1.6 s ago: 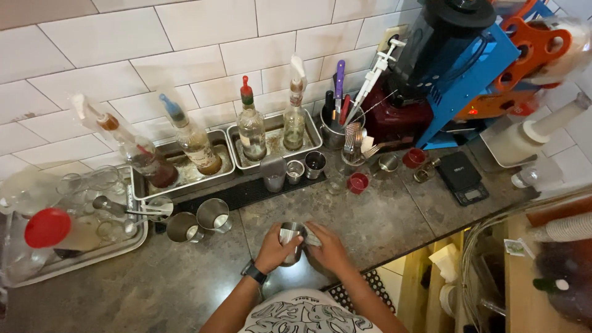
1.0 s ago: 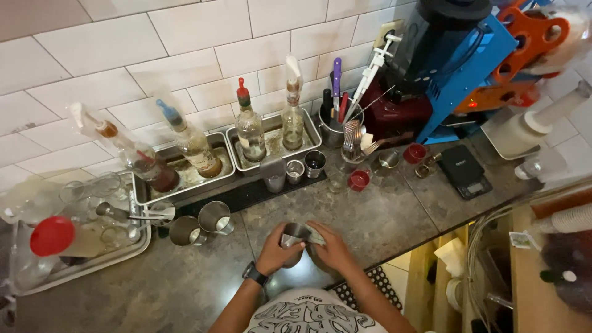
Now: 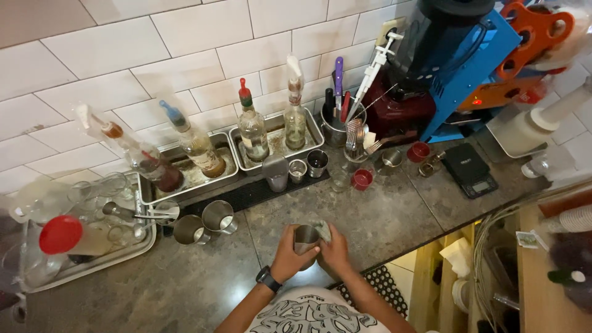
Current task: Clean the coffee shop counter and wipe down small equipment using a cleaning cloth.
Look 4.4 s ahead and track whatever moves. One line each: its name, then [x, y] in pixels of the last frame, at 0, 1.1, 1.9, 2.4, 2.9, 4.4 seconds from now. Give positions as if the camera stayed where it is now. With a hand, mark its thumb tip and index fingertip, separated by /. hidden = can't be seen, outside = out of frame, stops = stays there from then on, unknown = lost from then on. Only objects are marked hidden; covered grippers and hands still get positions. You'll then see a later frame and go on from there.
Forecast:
stainless steel milk pitcher: [305, 242] [305, 241] [303, 241] [296, 246] [283, 255] [266, 259]
green checked cleaning cloth: [323, 231] [320, 234] [318, 235] [316, 251] [306, 249] [286, 252]
left hand: [317, 248]/[305, 230] [318, 248]/[303, 231] [317, 247]/[300, 230] [308, 251]/[294, 235] [293, 266]/[281, 241] [276, 263]/[267, 248]
right hand: [322, 241]/[323, 223] [319, 244]/[317, 226] [311, 244]/[310, 226] [309, 242]/[311, 238] [302, 256]/[298, 247] [282, 259]/[280, 240]

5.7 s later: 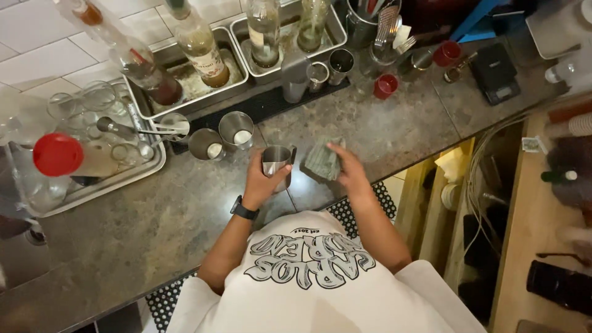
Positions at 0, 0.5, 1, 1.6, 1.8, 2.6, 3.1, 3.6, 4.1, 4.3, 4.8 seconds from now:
stainless steel milk pitcher: [276, 166] [275, 165] [277, 163] [278, 162] [281, 161] [282, 154] [286, 155] [291, 149] [296, 157] [292, 159] [290, 166]
green checked cleaning cloth: [322, 160] [320, 151] [314, 157] [301, 167] [302, 167] [297, 178] [304, 173] [311, 166] [319, 167] [318, 167] [316, 174]
left hand: [291, 168]/[274, 153] [290, 167]/[274, 154] [293, 166]/[274, 150] [293, 164]/[276, 146] [296, 166]/[281, 146] [296, 155]/[276, 139] [301, 159]/[282, 133] [309, 164]/[282, 130] [312, 174]/[290, 137] [302, 172]/[291, 139] [301, 169]/[287, 141]
right hand: [326, 141]/[330, 141] [345, 142]/[331, 138] [307, 149]/[315, 143] [301, 154]/[310, 145] [303, 154]/[304, 139] [308, 144]/[302, 148] [307, 144]/[292, 146] [312, 144]/[301, 151] [310, 145]/[312, 151] [312, 152]/[311, 165] [304, 160]/[305, 156]

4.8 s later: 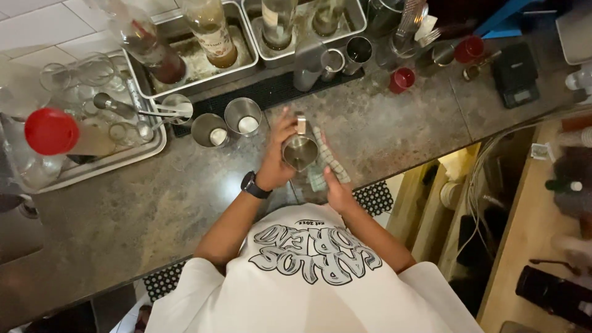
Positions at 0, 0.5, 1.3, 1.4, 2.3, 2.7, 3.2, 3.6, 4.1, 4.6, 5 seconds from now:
stainless steel milk pitcher: [300, 153] [302, 158] [301, 150] [306, 154] [315, 147] [309, 131] [337, 127] [361, 133] [369, 142] [349, 130] [362, 122]
green checked cleaning cloth: [326, 163] [326, 171] [317, 171] [319, 176] [330, 175] [369, 133] [356, 117] [381, 130] [392, 134] [382, 138] [378, 125]
left hand: [311, 157]/[298, 126] [320, 170]/[298, 133] [316, 166]/[283, 133] [315, 164]/[289, 134] [330, 171]/[310, 121] [319, 144]/[299, 110] [349, 140]/[331, 100] [366, 154]/[351, 98] [354, 161]/[373, 108] [341, 118]/[345, 110] [350, 111]/[349, 106]
right hand: [315, 148]/[314, 143] [333, 154]/[316, 169] [314, 151]/[322, 160] [319, 137]/[317, 147] [323, 141]/[321, 149] [363, 127]/[376, 112] [353, 119]/[341, 100] [379, 122]/[367, 117] [392, 120]/[384, 120] [397, 120]/[386, 120] [393, 119]/[379, 112]

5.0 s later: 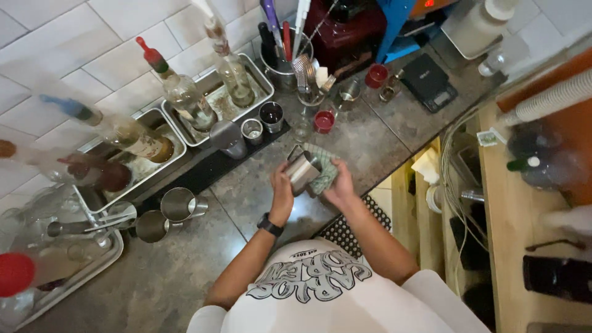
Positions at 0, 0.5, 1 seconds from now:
left hand: [284, 168]/[288, 159] [310, 185]/[294, 164] [308, 176]/[285, 161]
right hand: [332, 159]/[318, 156] [308, 159]/[313, 164] [309, 164]/[310, 171]

